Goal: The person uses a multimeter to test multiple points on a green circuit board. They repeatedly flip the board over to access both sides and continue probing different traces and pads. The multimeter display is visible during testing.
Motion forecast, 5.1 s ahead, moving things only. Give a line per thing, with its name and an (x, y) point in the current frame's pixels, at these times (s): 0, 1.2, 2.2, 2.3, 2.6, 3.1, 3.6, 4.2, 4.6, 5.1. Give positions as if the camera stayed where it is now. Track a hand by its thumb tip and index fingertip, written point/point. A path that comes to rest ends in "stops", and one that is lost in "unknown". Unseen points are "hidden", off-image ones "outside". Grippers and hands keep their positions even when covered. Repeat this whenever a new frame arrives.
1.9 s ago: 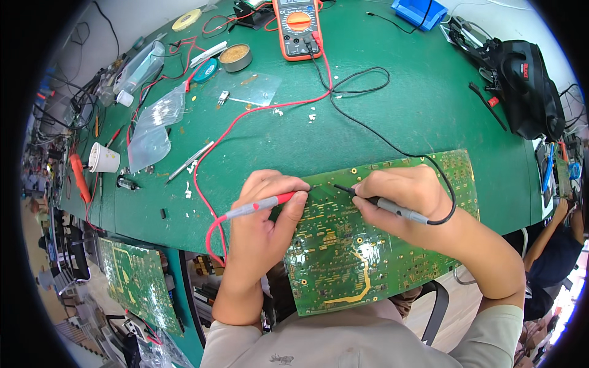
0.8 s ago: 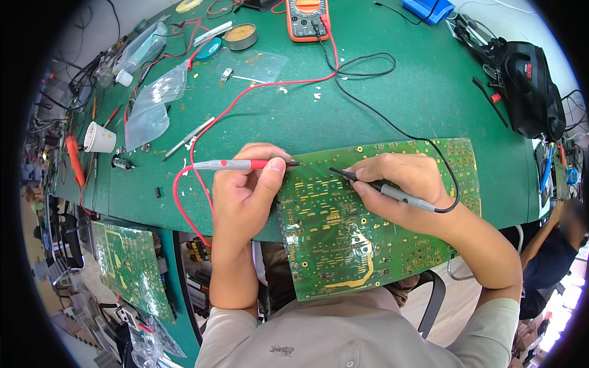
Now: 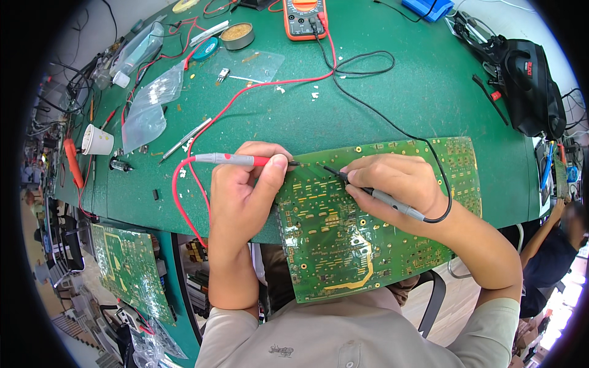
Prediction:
red multimeter probe: (243, 160) (258, 151) (226, 159) (225, 158) (228, 156) (228, 149) (236, 139) (247, 137) (246, 132) (189, 124)
black multimeter probe: (378, 195) (368, 177) (366, 196) (366, 196) (363, 199) (358, 183) (354, 172) (339, 149) (324, 136) (396, 61)
left hand: (276, 158)/(282, 160) (294, 160)/(291, 158) (261, 156)/(268, 157) (261, 156)/(268, 157) (264, 155)/(271, 160) (262, 151)/(269, 153) (271, 149)/(274, 152) (274, 151)/(272, 155) (275, 144)/(274, 145) (204, 116)/(222, 122)
right hand: (352, 192)/(355, 184) (345, 178)/(354, 172) (340, 192)/(344, 185) (340, 192)/(343, 184) (338, 191)/(339, 185) (333, 184)/(341, 177) (329, 178)/(337, 170) (316, 166)/(323, 157) (312, 163)/(319, 153) (377, 78)/(372, 88)

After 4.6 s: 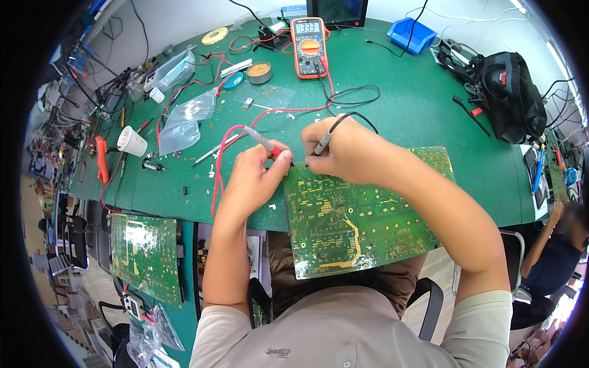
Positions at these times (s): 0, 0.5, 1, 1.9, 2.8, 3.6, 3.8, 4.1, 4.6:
large green circuit board: (368, 212) (368, 212) (368, 212) (368, 212) (370, 205) (367, 188) (374, 160) (377, 127) (371, 124)
red multimeter probe: (266, 144) (226, 132) (271, 73) (167, 135) (152, 126) (188, 180) (179, 150) (194, 99) (203, 76)
black multimeter probe: (321, 145) (358, 88) (338, 87) hidden hidden (212, 223) (205, 203) (211, 151) (213, 124)
left hand: (287, 153)/(286, 156) (238, 127)/(249, 134) (297, 79)/(311, 81) (169, 137)/(167, 139) (155, 133)/(163, 133) (186, 190)/(203, 182) (179, 162)/(201, 162) (196, 103)/(219, 107) (200, 84)/(219, 89)
right hand: (313, 165)/(318, 158) (344, 99)/(348, 108) (339, 108)/(348, 115) (457, 226)/(458, 198) (447, 243)/(462, 215) (478, 225)/(483, 215) (489, 180)/(494, 189) (488, 132)/(487, 157) (494, 114)/(475, 138)

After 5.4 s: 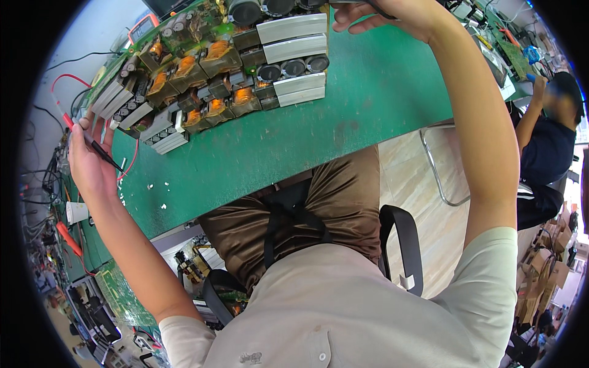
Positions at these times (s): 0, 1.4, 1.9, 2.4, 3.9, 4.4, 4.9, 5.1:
large green circuit board: (221, 69) (219, 68) (218, 68) (222, 81) (239, 182) (229, 186) (229, 185) (227, 180)
red multimeter probe: (71, 124) (75, 120) (75, 121) (62, 177) (132, 276) (100, 291) (52, 234) hidden
black multimeter probe: (99, 150) (97, 147) (97, 146) (96, 200) (163, 294) (137, 301) (58, 230) (63, 197)
left hand: (76, 126)/(88, 118) (77, 124)/(88, 118) (77, 127)/(88, 120) (70, 190)/(81, 180) (136, 280)/(147, 279) (103, 295)/(111, 292) unknown
right hand: outside/(325, 1) (319, 29)/(319, 8) (315, 27)/(310, 13) (334, 90)/(333, 49) (326, 161)/(314, 159) (345, 160)/(318, 122) (348, 228)/(346, 198) (348, 206)/(346, 177)

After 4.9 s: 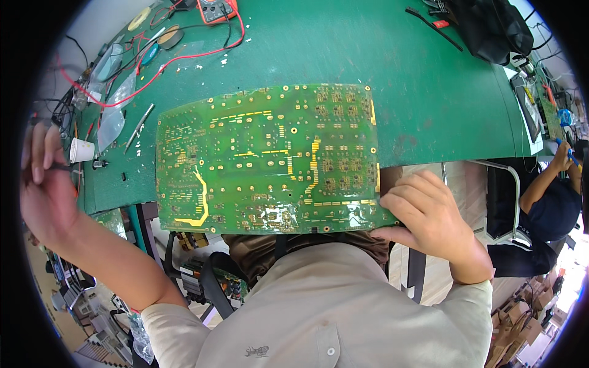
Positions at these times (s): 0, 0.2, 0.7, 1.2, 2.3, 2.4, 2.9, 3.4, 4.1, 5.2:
large green circuit board: (267, 161) (266, 156) (266, 149) stops
red multimeter probe: (49, 170) hidden (374, 138) (342, 128) (87, 202) (117, 200) (247, 191) (269, 216) (275, 221) (315, 224)
black multimeter probe: (57, 167) (74, 126) (330, 181) hidden (530, 145) (524, 146) (427, 171) (399, 219) (398, 223) (398, 209)
right hand: (381, 235)/(390, 206) (387, 214)/(397, 187) (354, 189)/(348, 164) (330, 165)/(328, 161) (544, 111)/(533, 122) (540, 116)/(512, 130) (405, 180)/(406, 163) (369, 205)/(370, 197) (365, 209)/(366, 197) (371, 202)/(368, 189)

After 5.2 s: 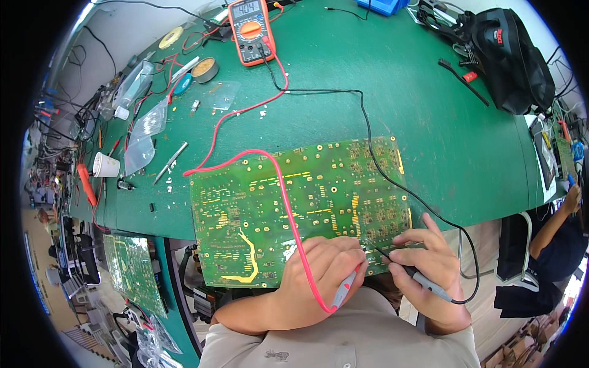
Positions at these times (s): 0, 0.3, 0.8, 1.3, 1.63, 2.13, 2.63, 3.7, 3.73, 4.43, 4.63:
red multimeter probe: (345, 287) (343, 294) (329, 284) (322, 298) (317, 300) (328, 298) (323, 305) (352, 295) (352, 295) (344, 303) (327, 299)
black multimeter probe: (417, 276) (420, 276) (409, 273) (410, 276) (407, 279) (410, 272) (419, 233) (414, 240) (414, 240) (415, 248) (415, 247)
left hand: (356, 264)/(363, 255) (359, 266)/(361, 261) (349, 259)/(348, 249) (345, 261)/(345, 253) (344, 261)/(342, 255) (346, 261)/(347, 252) (354, 265)/(349, 258) (357, 261)/(361, 250) (357, 260)/(361, 250) (354, 265)/(356, 255) (349, 261)/(348, 256)
right hand: (394, 267)/(394, 259) (392, 269)/(396, 259) (383, 262)/(385, 251) (382, 265)/(383, 253) (381, 265)/(380, 253) (380, 254)/(386, 247) (380, 240)/(384, 229) (381, 245)/(386, 234) stops

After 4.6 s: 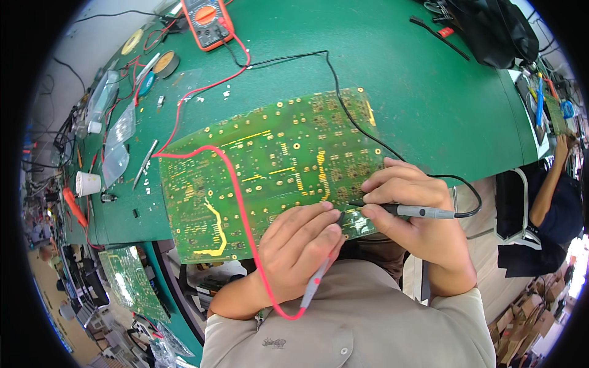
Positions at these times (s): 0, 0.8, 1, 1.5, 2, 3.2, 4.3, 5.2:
red multimeter probe: (316, 281) (301, 280) (317, 278) (322, 273) (312, 279) (305, 275) (313, 273) (332, 253)
black multimeter probe: (405, 211) (403, 209) (402, 207) (404, 207) (408, 204) (414, 236) (413, 232) (419, 202)
left hand: (335, 235)/(331, 230) (327, 235)/(325, 227) (334, 237)/(331, 222) (333, 237)/(330, 222) (327, 231)/(326, 222) (337, 235)/(333, 223) (338, 231)/(339, 218) (340, 224)/(341, 212)
right hand: (362, 211)/(371, 204) (364, 211)/(372, 204) (363, 214)/(369, 202) (366, 210)/(372, 201) (364, 203)/(371, 198) (377, 223)/(382, 213) (379, 219)/(382, 209) (379, 200)/(381, 194)

